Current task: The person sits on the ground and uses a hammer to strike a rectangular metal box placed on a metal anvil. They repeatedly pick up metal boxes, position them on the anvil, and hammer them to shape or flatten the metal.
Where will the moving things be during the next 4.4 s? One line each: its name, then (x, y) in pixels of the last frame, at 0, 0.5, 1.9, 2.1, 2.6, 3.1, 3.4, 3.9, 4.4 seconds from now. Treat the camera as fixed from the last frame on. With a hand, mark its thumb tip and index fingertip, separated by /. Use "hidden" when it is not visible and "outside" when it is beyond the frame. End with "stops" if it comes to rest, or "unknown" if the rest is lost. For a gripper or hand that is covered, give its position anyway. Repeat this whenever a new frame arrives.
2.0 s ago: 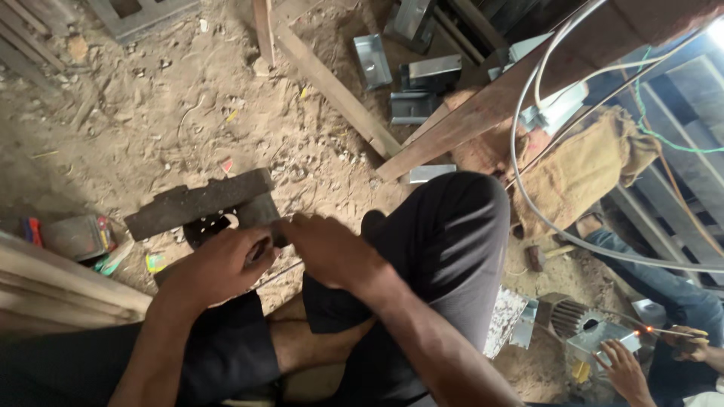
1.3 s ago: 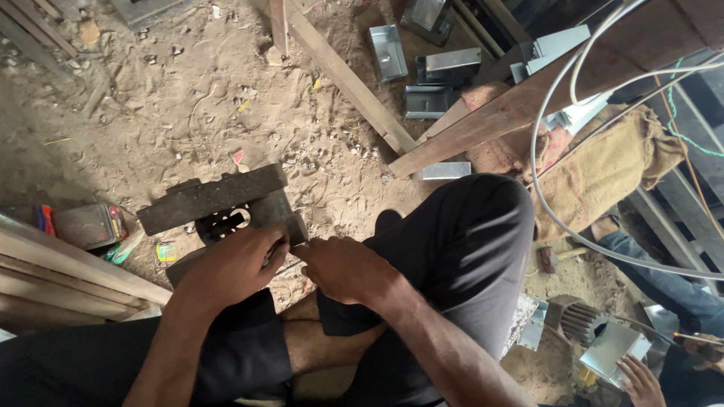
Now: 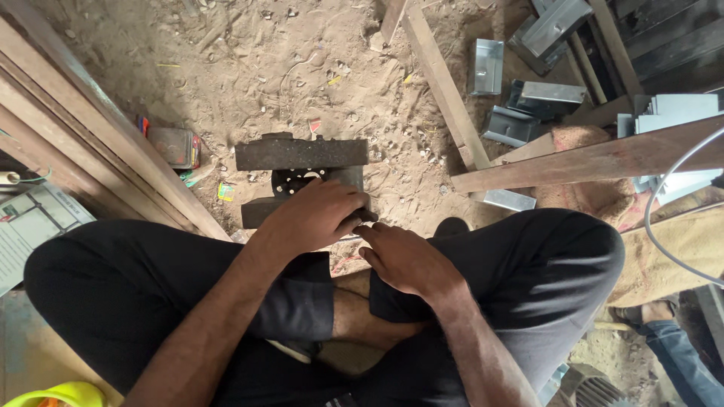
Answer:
open rectangular galvanized metal box: hidden hidden hidden hidden (498, 297) (498, 297) (505, 301) (581, 374) (517, 344)
left hand: (358, 226)/(361, 210) (371, 227)/(378, 206) (407, 228)/(407, 210) (417, 234)/(418, 210) (387, 232)/(397, 214) (370, 230)/(377, 215) (394, 241)/(400, 219) (438, 235)/(447, 211) (439, 348)/(469, 260)
right hand: (361, 254)/(355, 231) (374, 256)/(368, 231) (687, 383)/(644, 331) (677, 361)/(650, 347) (488, 330)/(480, 326) (521, 328)/(507, 309) (531, 317)/(520, 308) (603, 368)/(603, 364) (565, 362)/(560, 345)

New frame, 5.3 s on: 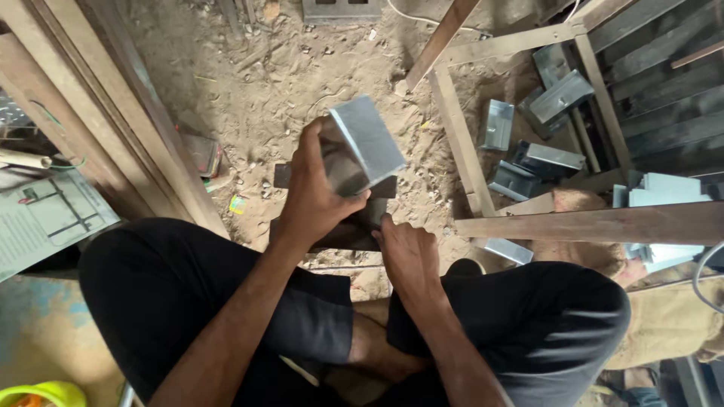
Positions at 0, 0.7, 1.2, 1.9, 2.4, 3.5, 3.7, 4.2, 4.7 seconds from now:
open rectangular galvanized metal box: (360, 147) (371, 155) (374, 153) (374, 159) (373, 159) (352, 181) (349, 187) (358, 187) (363, 186)
ball-peen hammer: (364, 225) (451, 239) (418, 236) (461, 224) (450, 221) (456, 217) (453, 226) (492, 237) (464, 225)
left hand: (370, 194)/(326, 119) (386, 194)/(344, 125) (376, 204)/(338, 126) (376, 203)/(340, 130) (382, 202)/(342, 130) (364, 167)/(359, 160) (371, 208)/(354, 190) (354, 212)/(338, 192) (355, 216)/(342, 193)
right hand: (373, 231)/(390, 226) (467, 312)/(453, 313) (443, 304)/(445, 293) (462, 291)/(460, 279) (455, 285)/(454, 281) (469, 268)/(457, 257) (460, 278)/(456, 268) (468, 287)/(469, 266) (446, 278)/(443, 267)

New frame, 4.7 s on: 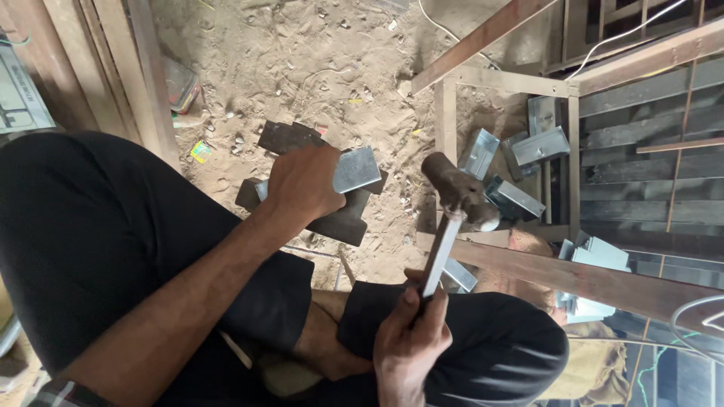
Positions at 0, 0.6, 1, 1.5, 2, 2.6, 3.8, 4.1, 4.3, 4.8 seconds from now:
open rectangular galvanized metal box: (348, 172) (347, 172) (329, 196) (373, 145) (373, 128) (374, 128) (374, 143) (361, 143) (366, 145) (387, 200)
ball-peen hammer: (446, 240) (387, 201) (455, 250) (443, 266) (523, 252) (487, 236) (480, 237) (489, 235) (482, 235) (461, 232)
left hand: (335, 199)/(329, 172) (338, 199)/(331, 175) (352, 205)/(323, 148) (387, 190)/(359, 101) (383, 179)/(354, 93) (383, 178)/(351, 89) (374, 187)/(380, 106) (368, 184)/(378, 106) (372, 189)/(382, 110) (373, 245)/(377, 148)
right hand: (418, 287)/(416, 275) (401, 253)/(405, 248) (434, 308)/(419, 301) (432, 330)/(469, 293) (480, 325)/(522, 298) (463, 311)/(496, 281) (455, 300)/(485, 267) (463, 293)/(494, 261) (456, 294)/(485, 261) (447, 297)/(470, 260)

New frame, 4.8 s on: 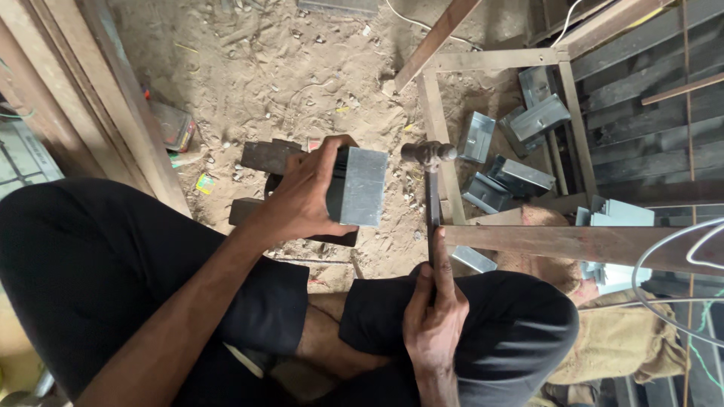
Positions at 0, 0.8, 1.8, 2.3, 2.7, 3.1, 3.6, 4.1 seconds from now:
open rectangular galvanized metal box: (356, 187) (343, 184) (344, 181) (344, 180) (359, 162) (356, 164) (362, 183) (406, 182)
ball-peen hammer: (432, 203) (388, 192) (362, 182) (375, 180) (453, 193) (443, 201) (452, 201) (467, 183)
left hand: (355, 234)/(334, 138) (334, 231)/(334, 148) (334, 226)/(329, 135) (334, 224)/(336, 142) (364, 205)/(349, 119) (357, 206)/(358, 122) (359, 217)/(381, 149) (380, 209)/(332, 104)
right hand: (430, 270)/(445, 230) (419, 293)/(415, 229) (399, 255)/(386, 209) (405, 260)/(404, 211) (431, 236)/(425, 226) (411, 235)/(423, 220) (413, 233)/(432, 215) (430, 229)/(429, 224)

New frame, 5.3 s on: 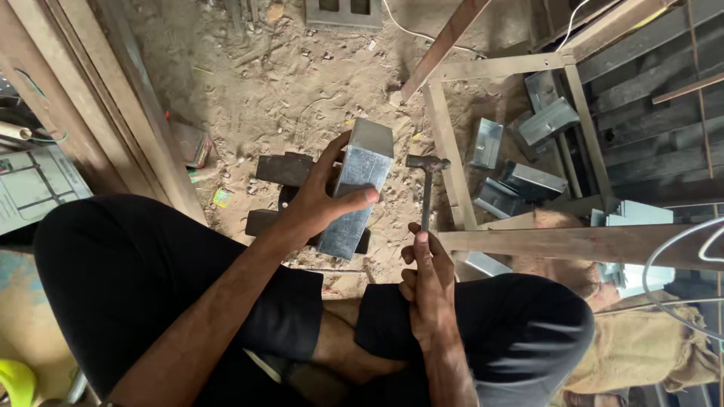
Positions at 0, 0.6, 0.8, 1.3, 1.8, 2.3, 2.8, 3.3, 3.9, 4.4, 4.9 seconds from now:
open rectangular galvanized metal box: (358, 184) (348, 157) (334, 134) (339, 134) (335, 129) (337, 131) (351, 152) (363, 168) (333, 186) stops
ball-peen hammer: (427, 203) (430, 198) (435, 195) (435, 194) (431, 219) (439, 206) (474, 210) (461, 212) (402, 217) (381, 223) (374, 216)
left hand: (374, 198)/(352, 133) (370, 180)/(319, 116) (361, 172)/(306, 104) (360, 174)/(306, 99) (359, 169)/(302, 96) (359, 172)/(306, 99) (351, 193)/(317, 123) (369, 193)/(343, 170) (340, 210)/(319, 188) (342, 211)/(320, 177) (335, 210)/(318, 179)
right hand: (423, 234)/(409, 228) (421, 248)/(416, 228) (429, 260)/(442, 232) (451, 278)/(456, 244) (442, 280)/(446, 244) (438, 276)/(443, 246) (457, 267)/(478, 236) (448, 267)/(468, 237) (409, 271)/(427, 235) (390, 275)/(394, 260) (387, 271)/(391, 256)

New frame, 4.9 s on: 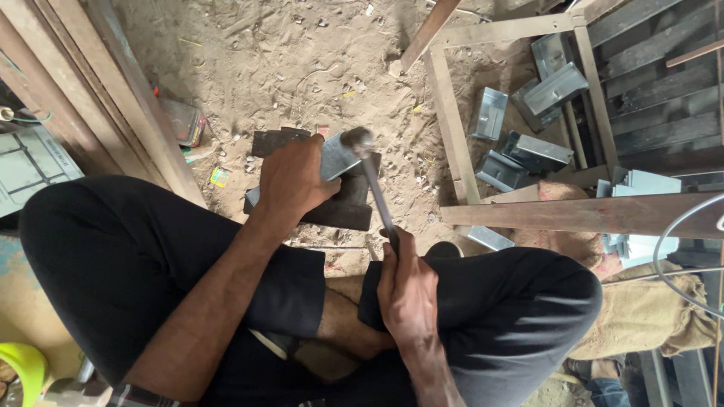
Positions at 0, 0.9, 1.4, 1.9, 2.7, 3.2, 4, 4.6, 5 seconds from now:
open rectangular galvanized metal box: (333, 157) (337, 167) (338, 167) (338, 166) (323, 185) (361, 158) (328, 111) stops
ball-peen hammer: (376, 190) (370, 189) (394, 196) (402, 200) (419, 207) (450, 204) (415, 196) (402, 162) (424, 182)
left hand: (335, 185)/(317, 154) (337, 192)/(325, 165) (339, 194)/(321, 163) (340, 193)/(322, 166) (354, 184)/(332, 145) (371, 194)/(346, 122) (362, 149)/(299, 96) stops
right hand: (390, 246)/(394, 231) (382, 245)/(393, 228) (390, 255)/(398, 254) (397, 253)/(404, 245) (409, 262)/(406, 257) (435, 254)/(426, 254) (419, 254)/(410, 249) (410, 227)/(424, 213) (424, 233)/(414, 233)

